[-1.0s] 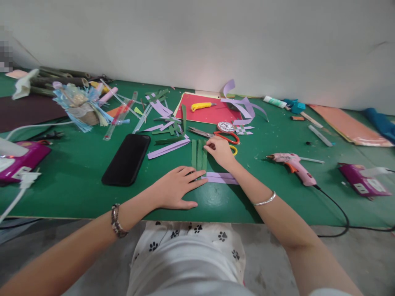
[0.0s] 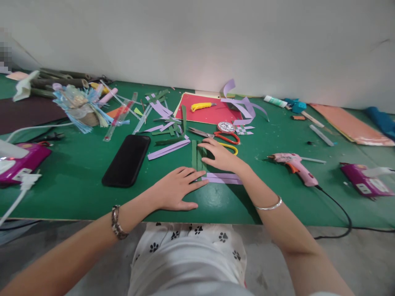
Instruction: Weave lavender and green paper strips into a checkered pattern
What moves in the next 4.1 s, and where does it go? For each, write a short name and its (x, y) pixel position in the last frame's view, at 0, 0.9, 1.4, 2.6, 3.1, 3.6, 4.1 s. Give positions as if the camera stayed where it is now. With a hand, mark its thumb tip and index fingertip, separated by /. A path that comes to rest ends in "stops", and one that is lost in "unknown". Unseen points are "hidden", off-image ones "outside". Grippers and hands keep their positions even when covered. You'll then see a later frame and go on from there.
long lavender paper strip: (169, 149) (169, 149) (173, 149) (171, 146) (179, 159) (197, 142) (178, 161)
left hand: (198, 206)/(207, 182) (195, 179)/(197, 158) (164, 152)/(163, 154) (168, 149)/(166, 151) (181, 164)/(177, 165) (196, 156)/(193, 161) (185, 164)/(189, 146)
right hand: (203, 158)/(196, 147) (210, 149)/(197, 147) (210, 147)/(202, 147) (200, 161)/(187, 165) (194, 163)/(188, 143) (195, 138)/(203, 130) (190, 165)/(192, 156)

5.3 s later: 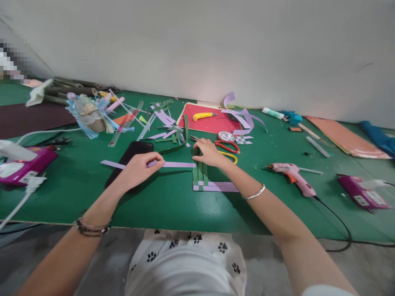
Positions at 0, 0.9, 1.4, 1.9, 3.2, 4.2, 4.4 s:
long lavender paper strip: (152, 164) (153, 170) (160, 169) (164, 168) (166, 171) stops
left hand: (165, 163)/(160, 168) (185, 165)/(181, 169) (190, 168)/(194, 171) (192, 166)/(196, 169) (196, 167)/(195, 174) (195, 165)/(193, 174) (194, 163)/(194, 171)
right hand: (193, 158)/(193, 151) (192, 164)/(193, 164) (190, 170)/(186, 163) (200, 169)/(201, 171) (204, 157)/(196, 151) stops

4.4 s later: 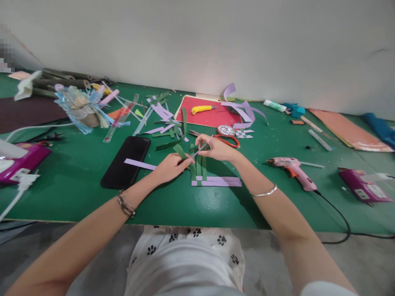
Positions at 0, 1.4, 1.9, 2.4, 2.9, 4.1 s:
left hand: (192, 159)/(192, 167) (193, 159)/(191, 165) (193, 158)/(192, 162) (193, 159)/(193, 162) (194, 160)/(192, 164) (189, 155)/(190, 157)
right hand: (200, 154)/(196, 148) (205, 157)/(201, 161) (208, 155)/(196, 153) (203, 159)/(201, 166) (197, 158)/(194, 161) (196, 158)/(194, 158)

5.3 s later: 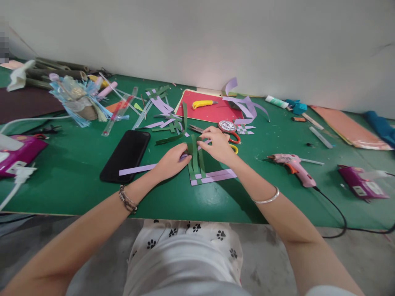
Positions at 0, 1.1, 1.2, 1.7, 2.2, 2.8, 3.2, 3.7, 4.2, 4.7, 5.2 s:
left hand: (189, 156)/(188, 158) (189, 159)/(189, 160) (187, 161)/(188, 161) (190, 160)/(190, 161) (190, 159)/(189, 161) (183, 160)/(190, 161) (188, 159)/(189, 161) (186, 160)/(190, 162) (189, 160)/(191, 162) (189, 159)/(192, 160) (190, 151)/(196, 154)
right hand: (198, 142)/(198, 143) (207, 142)/(200, 140) (205, 143)/(197, 140) (212, 139)/(202, 141) (199, 147)/(198, 147) (196, 144)/(196, 139) (192, 148)/(192, 146) (188, 146)/(192, 150) (194, 148)/(192, 139) (195, 150)/(193, 135) (201, 155)/(200, 152)

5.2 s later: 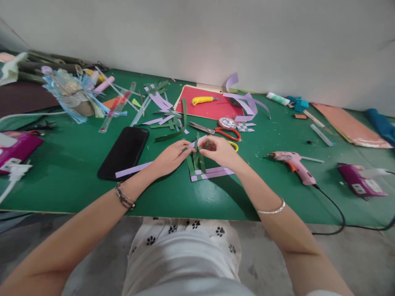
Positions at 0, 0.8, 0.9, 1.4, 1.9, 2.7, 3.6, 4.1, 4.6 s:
left hand: (190, 148)/(196, 152) (192, 152)/(195, 149) (196, 158)/(196, 151) (202, 164)/(197, 164) (203, 170)/(202, 171) (198, 169)/(199, 172) (197, 168)/(203, 170) (196, 167)/(202, 168) (197, 166)/(201, 166)
right hand: (201, 152)/(199, 150) (201, 156)/(202, 157) (200, 158)/(200, 160) (200, 165)/(198, 169) (203, 147)/(199, 141) (204, 142)/(202, 143) (202, 145)/(193, 140) (199, 143)/(195, 140) (199, 137)/(196, 142)

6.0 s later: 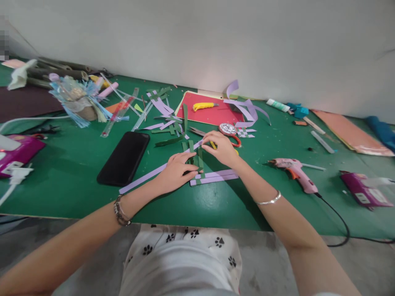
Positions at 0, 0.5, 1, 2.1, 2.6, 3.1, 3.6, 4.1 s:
long lavender paper strip: (163, 168) (164, 167) (173, 164) (186, 165) (190, 163) (189, 163) (190, 164) (194, 164)
left hand: (196, 172)/(199, 174) (196, 172)/(199, 175) (195, 159)/(200, 161) (186, 151)/(180, 156) (183, 172)/(180, 174) (181, 171)/(179, 172) (182, 170)/(180, 173) (181, 178)/(184, 183)
right hand: (203, 146)/(202, 148) (203, 144)/(194, 136) (208, 147)/(202, 139) (210, 159)/(204, 154) (209, 160)/(204, 154) (210, 159)/(204, 159) stops

